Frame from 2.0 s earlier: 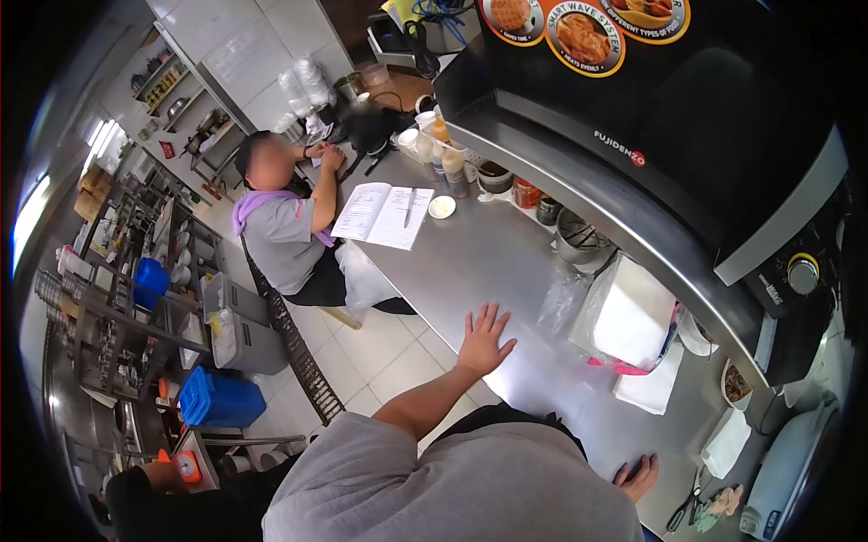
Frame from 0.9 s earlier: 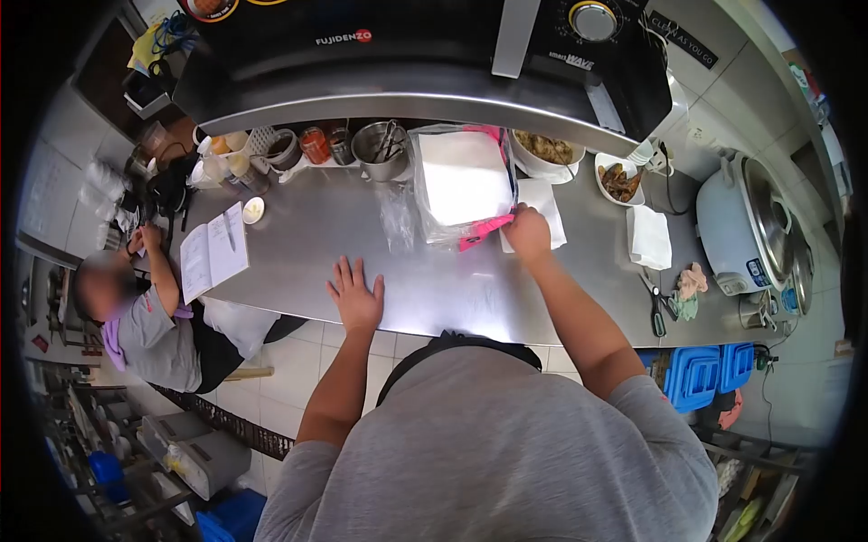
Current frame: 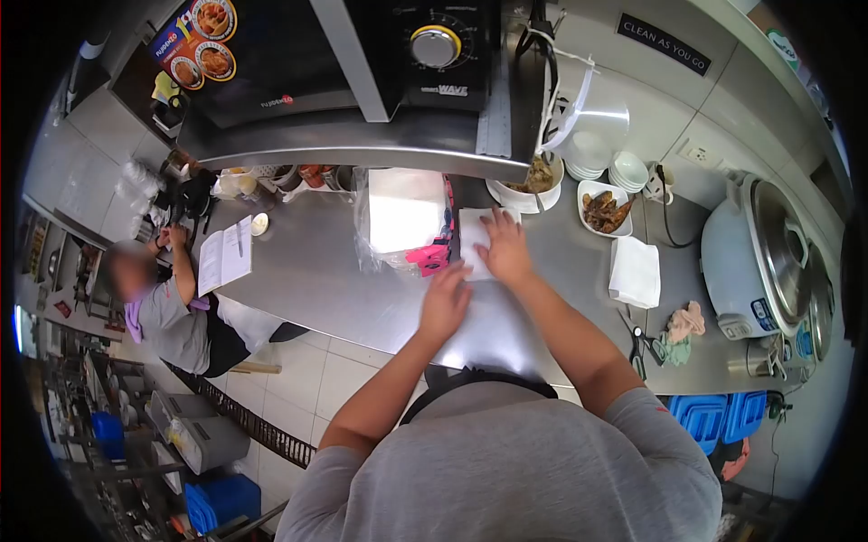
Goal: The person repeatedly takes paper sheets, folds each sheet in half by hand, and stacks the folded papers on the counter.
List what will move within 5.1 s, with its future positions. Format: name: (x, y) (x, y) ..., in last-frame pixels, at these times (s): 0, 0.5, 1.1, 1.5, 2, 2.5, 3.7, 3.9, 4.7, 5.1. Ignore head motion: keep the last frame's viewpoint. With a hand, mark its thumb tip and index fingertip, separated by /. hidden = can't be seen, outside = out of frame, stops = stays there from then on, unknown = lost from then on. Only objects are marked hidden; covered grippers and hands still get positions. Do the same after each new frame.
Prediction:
stack of white paper napkins: (486, 243) (506, 280) (491, 292) (496, 286) (487, 318) (488, 320) (483, 234) stops
left hand: (467, 287)/(465, 267) (495, 286)/(471, 271) (438, 287)/(455, 283) (419, 283)/(459, 278) (425, 268)/(474, 264) (443, 291)/(488, 294) (429, 314)/(415, 292) (428, 314)/(414, 293) unknown
right hand: (481, 245)/(484, 222) (513, 266)/(527, 253) (534, 289)/(534, 261) (527, 276)/(528, 245) (511, 289)/(512, 255) (510, 304)/(504, 292) (466, 253)/(470, 221) (467, 254)/(472, 221) (471, 328)/(464, 295) (473, 376)/(451, 360)

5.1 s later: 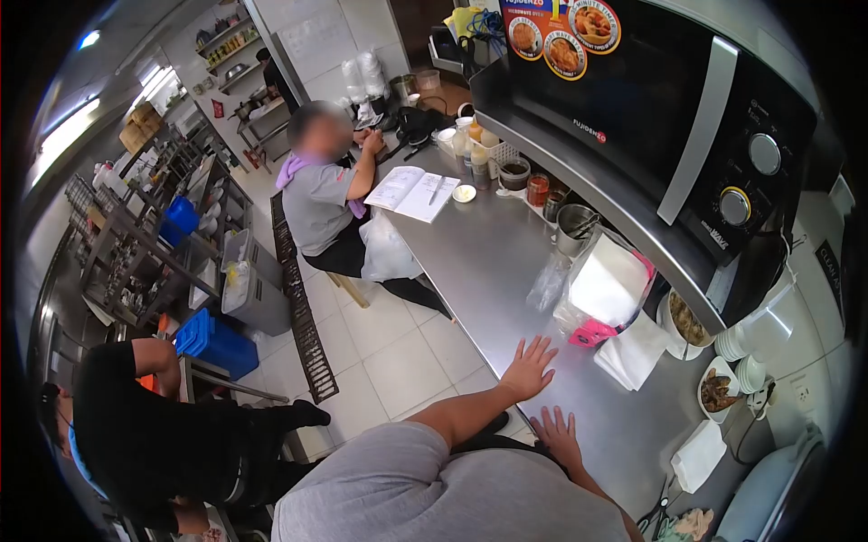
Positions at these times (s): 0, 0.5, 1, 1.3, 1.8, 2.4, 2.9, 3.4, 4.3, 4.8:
left hand: (551, 372)/(554, 349) (559, 452)/(583, 441) (556, 450)/(576, 442) (560, 446)/(576, 439) (563, 451)/(579, 439) (574, 447)/(591, 435) (573, 444)/(590, 434) (576, 446)/(591, 435) (579, 449)/(601, 442) (508, 404)/(533, 389)
right hand: (537, 442)/(535, 418) (539, 435)/(529, 416) (543, 438)/(531, 420) (543, 441)/(531, 424) (540, 450)/(529, 434) (537, 449)/(526, 434) (537, 444)/(528, 429) (539, 447)/(532, 431) (538, 440)/(539, 424) (550, 467)/(565, 450)

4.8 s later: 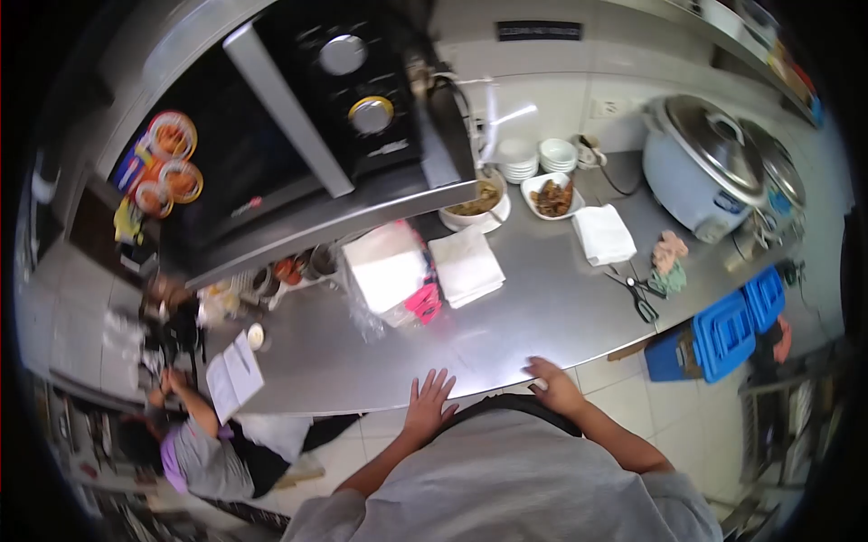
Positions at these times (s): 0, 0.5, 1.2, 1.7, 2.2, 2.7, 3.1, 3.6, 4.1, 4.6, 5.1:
white paper sheet: (605, 233) (605, 233) (610, 234) (544, 340) (478, 358) (511, 340) (564, 306) (584, 279) (568, 292) (586, 294) (580, 301)
left hand: (456, 405)/(452, 377) (499, 359)/(488, 348) (534, 397)/(518, 388) (529, 343)/(516, 319) (452, 361)/(461, 333) (466, 329)/(511, 310) (527, 295)/(554, 293) (514, 307)/(526, 311) (559, 311)/(548, 297) (535, 335)/(519, 323) (541, 327)/(531, 307)
right hand: (536, 389)/(526, 371) (580, 249)/(587, 220) (612, 221)/(614, 219) (552, 352)/(549, 353) (493, 375)/(489, 371) (521, 340)/(517, 343) (562, 306)/(559, 310) (583, 288)/(579, 292) (557, 303)/(552, 306) (597, 299)/(593, 302) (606, 297)/(597, 300)

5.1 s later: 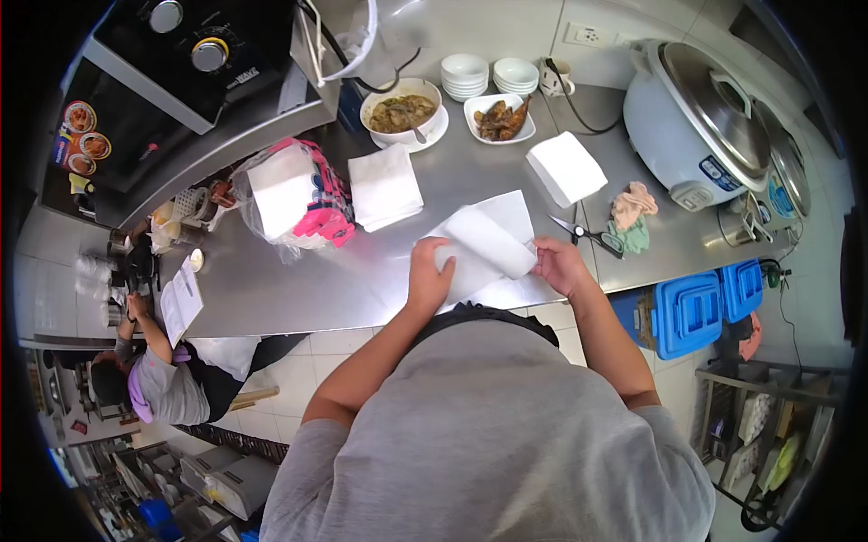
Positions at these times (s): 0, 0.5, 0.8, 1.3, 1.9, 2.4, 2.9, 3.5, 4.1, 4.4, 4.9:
white paper sheet: (567, 168) (567, 168) (567, 168) (567, 168) (567, 168) (561, 166) (550, 150) (444, 247) (436, 222) (427, 231) (433, 246)
black-handled scissors: (583, 234) (575, 249) (578, 276) (640, 225) (632, 217) stops
left hand: (454, 263)/(445, 240) (480, 270)/(480, 247) (502, 278)/(505, 245) (525, 266)/(528, 233) (463, 281)/(445, 245) (445, 284)/(427, 247) (444, 388)/(490, 292) (449, 255)/(424, 213) (412, 256)/(370, 213) (444, 232)/(429, 184) (370, 235)/(370, 233)
right hand: (536, 242)/(526, 243) (576, 278)/(590, 250) (593, 311)/(601, 277) (640, 246)/(646, 226) (542, 173)/(550, 170) (547, 175)/(552, 175) (545, 155)/(547, 158) (451, 226)/(453, 227) (502, 207)/(485, 199) (459, 224)/(443, 179) (525, 213)/(519, 196)

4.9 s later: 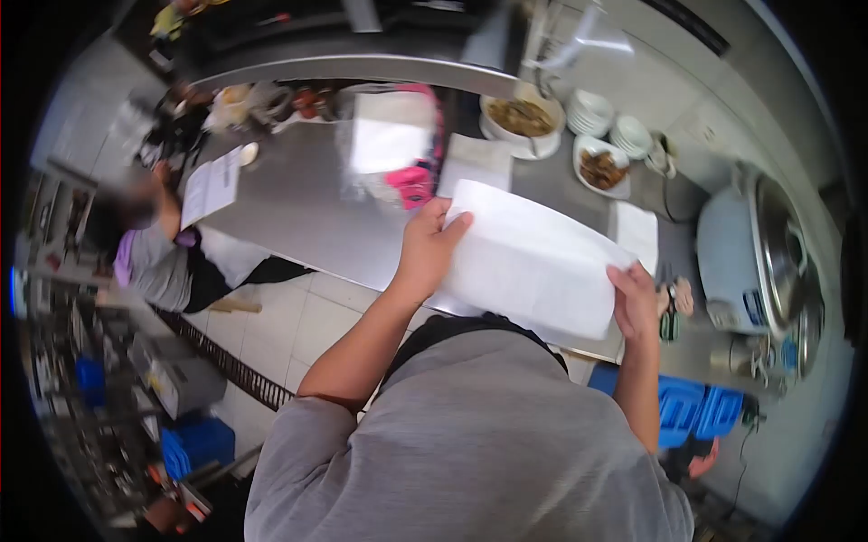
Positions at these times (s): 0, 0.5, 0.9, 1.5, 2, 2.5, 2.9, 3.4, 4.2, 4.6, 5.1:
white paper sheet: (533, 263) (538, 280) (539, 277) (515, 278) (515, 278) (515, 278) (515, 278) (515, 278) hidden hidden hidden
white paper sheet: (635, 234) (635, 234) (635, 234) (635, 234) (631, 235) (631, 229) (549, 234) (521, 262) (499, 271) (512, 287) (512, 276)
left hand: (473, 222)/(471, 218) (492, 252)/(481, 249) (492, 250)/(480, 246) (538, 293)/(547, 258) unknown
right hand: (610, 270)/(608, 251) (584, 283)/(591, 275) (585, 279)/(594, 271) (620, 239)/(641, 226) (626, 231)/(628, 230) (642, 221)/(646, 224) (560, 241)/(558, 244) (535, 270)/(532, 255) (575, 289)/(575, 275) (585, 287)/(582, 283) (572, 272)/(571, 274)

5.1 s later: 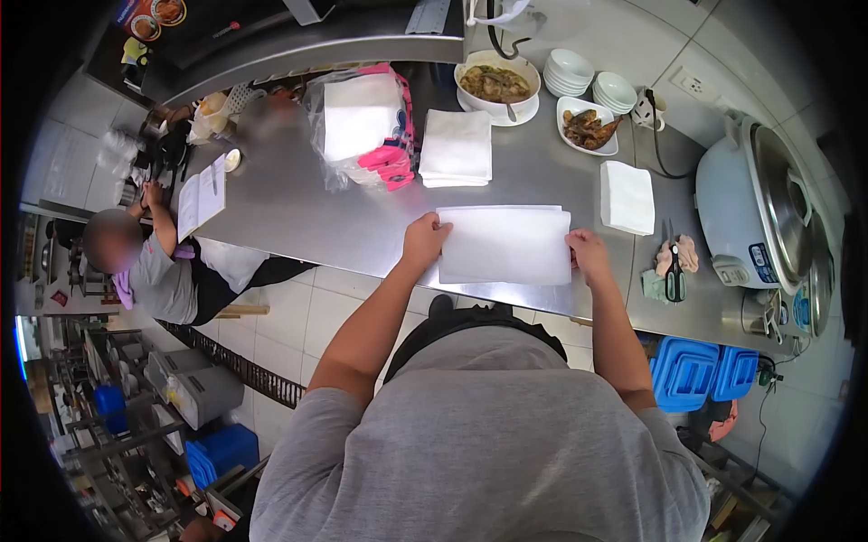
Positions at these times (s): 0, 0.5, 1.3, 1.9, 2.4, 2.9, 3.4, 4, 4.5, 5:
left hand: (451, 228)/(440, 228) (449, 224)/(439, 228) (497, 263)/(498, 225) (537, 265)/(527, 225) (534, 270)/(520, 231) (533, 269)/(522, 228) (531, 266)/(519, 226) (535, 257)/(524, 215) (561, 151)/(558, 119) (585, 205)/(567, 151)
right hand: (567, 237)/(567, 239) (566, 231)/(568, 238) (514, 238)/(516, 202) (596, 203)/(612, 175) (609, 209)/(601, 186) unknown

